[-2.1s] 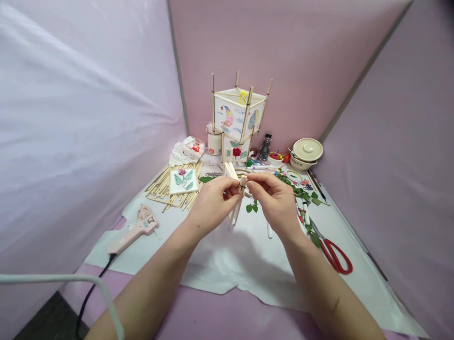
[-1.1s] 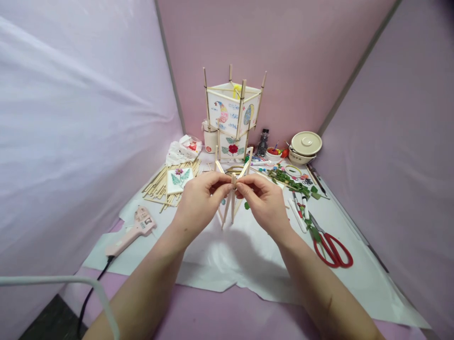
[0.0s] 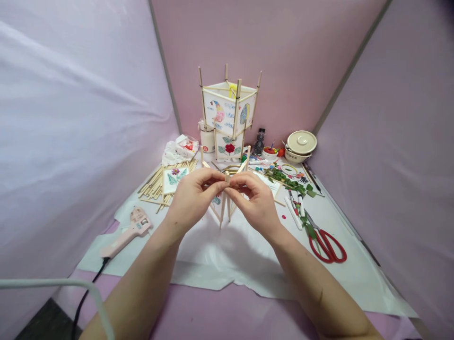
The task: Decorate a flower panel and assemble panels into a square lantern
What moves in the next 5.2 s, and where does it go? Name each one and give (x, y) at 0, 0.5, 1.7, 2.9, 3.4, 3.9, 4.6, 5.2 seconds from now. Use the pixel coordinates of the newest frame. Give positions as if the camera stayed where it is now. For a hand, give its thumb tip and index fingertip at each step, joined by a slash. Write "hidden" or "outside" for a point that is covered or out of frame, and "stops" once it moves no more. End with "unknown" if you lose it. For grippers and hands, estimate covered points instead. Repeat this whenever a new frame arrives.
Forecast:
hinged pair of stick-framed flower panels: (223, 198) (230, 194) (227, 184) (206, 183) (206, 184) (204, 180) stops
black smartphone: hidden hidden (349, 265) (341, 238) (351, 248) (359, 258) (335, 222) (335, 222)
red-handled scissors: (323, 242) (323, 242) (323, 242) (323, 242) (323, 242) (323, 242) (298, 194) (297, 196)
left hand: (226, 183)/(228, 182) (229, 182)/(234, 178) (227, 223)/(229, 226) (223, 218)/(223, 224) stops
right hand: (228, 189)/(227, 188) (233, 186)/(233, 187) (248, 173)/(248, 173) (328, 240)/(346, 220) (345, 257)/(369, 248) (356, 276)/(387, 266) (333, 237)/(360, 229) (344, 255)/(354, 241)

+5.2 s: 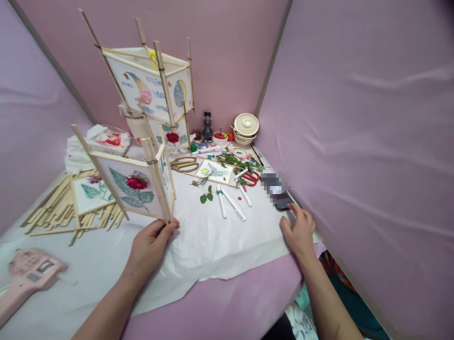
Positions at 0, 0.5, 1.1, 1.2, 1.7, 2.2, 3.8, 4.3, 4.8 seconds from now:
right hand: (285, 218)/(291, 205) (285, 212)/(294, 198) (274, 160)/(270, 158) (269, 159)/(265, 159) (250, 160)/(250, 162) (251, 155)/(252, 157) unknown

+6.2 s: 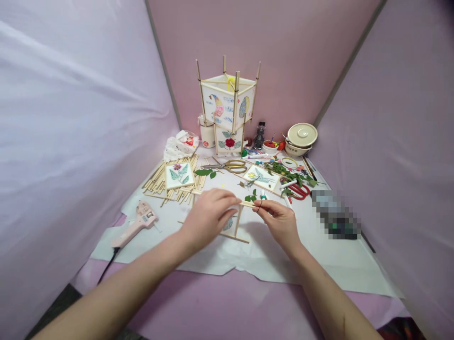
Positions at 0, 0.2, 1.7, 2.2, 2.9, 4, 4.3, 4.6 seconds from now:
hinged pair of stick-framed flower panels: (224, 218) (225, 220) (234, 222) (230, 218) (231, 221) (237, 223) stops
left hand: (239, 214)/(245, 209) (240, 206)/(244, 201) (253, 207)/(252, 211) (244, 196)/(252, 190) (248, 207)/(250, 205) (253, 211)/(256, 208) (253, 213)/(257, 209) (253, 216)/(258, 213)
right hand: (256, 208)/(255, 204) (256, 209)/(254, 205) (251, 211)/(249, 210) (250, 225)/(246, 227) (258, 202)/(254, 206) (260, 210)/(260, 206) (262, 212)/(265, 204) (259, 216)/(260, 212)

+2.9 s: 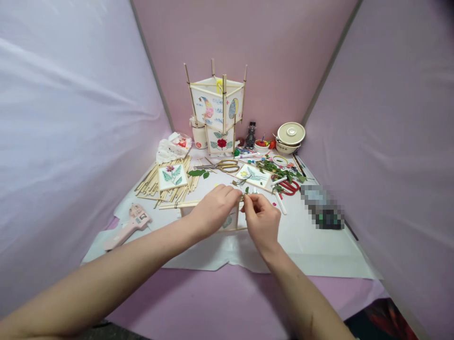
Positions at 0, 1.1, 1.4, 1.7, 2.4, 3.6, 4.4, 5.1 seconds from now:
hinged pair of stick-framed flower panels: (221, 217) (226, 218) (228, 218) (228, 218) (225, 189) (219, 200) (226, 184) (212, 186)
black rubber band: (243, 196) (246, 202) (245, 202) (246, 207) (252, 201) hidden hidden hidden
left hand: (238, 203)/(240, 201) (242, 206)/(244, 203) (241, 207)/(245, 203) (242, 211)/(246, 207) (230, 205)/(237, 194) (208, 205)/(211, 207) (202, 214)/(201, 218) (190, 205)/(186, 195)
right hand: (246, 198)/(243, 201) (248, 204)/(248, 201) (250, 206)/(252, 199) (248, 210)/(248, 207) (256, 201)/(255, 203) (239, 213)/(236, 210) (251, 201)/(252, 209) (223, 226)/(227, 229)

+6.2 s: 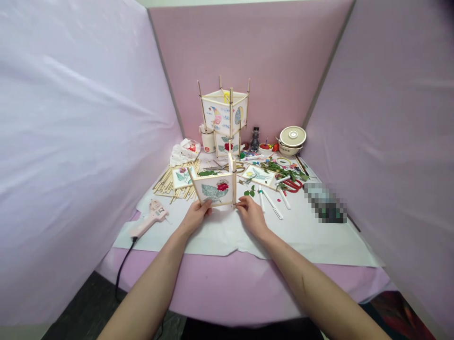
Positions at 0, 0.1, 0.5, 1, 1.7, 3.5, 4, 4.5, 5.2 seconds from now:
left hand: (211, 200)/(210, 213) (211, 200)/(207, 214) (211, 200)/(206, 215) (213, 200)/(211, 194) (207, 205)/(209, 204) (207, 204)/(208, 202) (206, 204)/(209, 202) (206, 204)/(208, 203) (205, 204)/(206, 205)

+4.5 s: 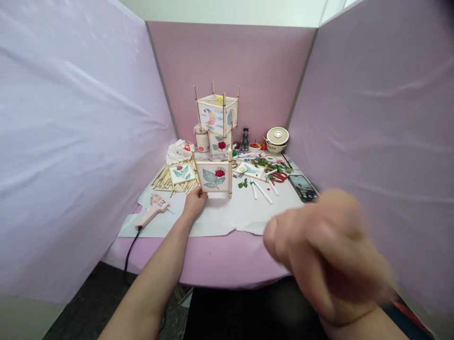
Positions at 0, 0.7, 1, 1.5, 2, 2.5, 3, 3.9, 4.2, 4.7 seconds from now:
right hand: (314, 227)/(304, 227) (238, 194)/(235, 191) (237, 196)/(233, 193) (238, 196)/(233, 195) (238, 197)/(233, 196) (291, 185)/(298, 179) (291, 188)/(307, 183) stops

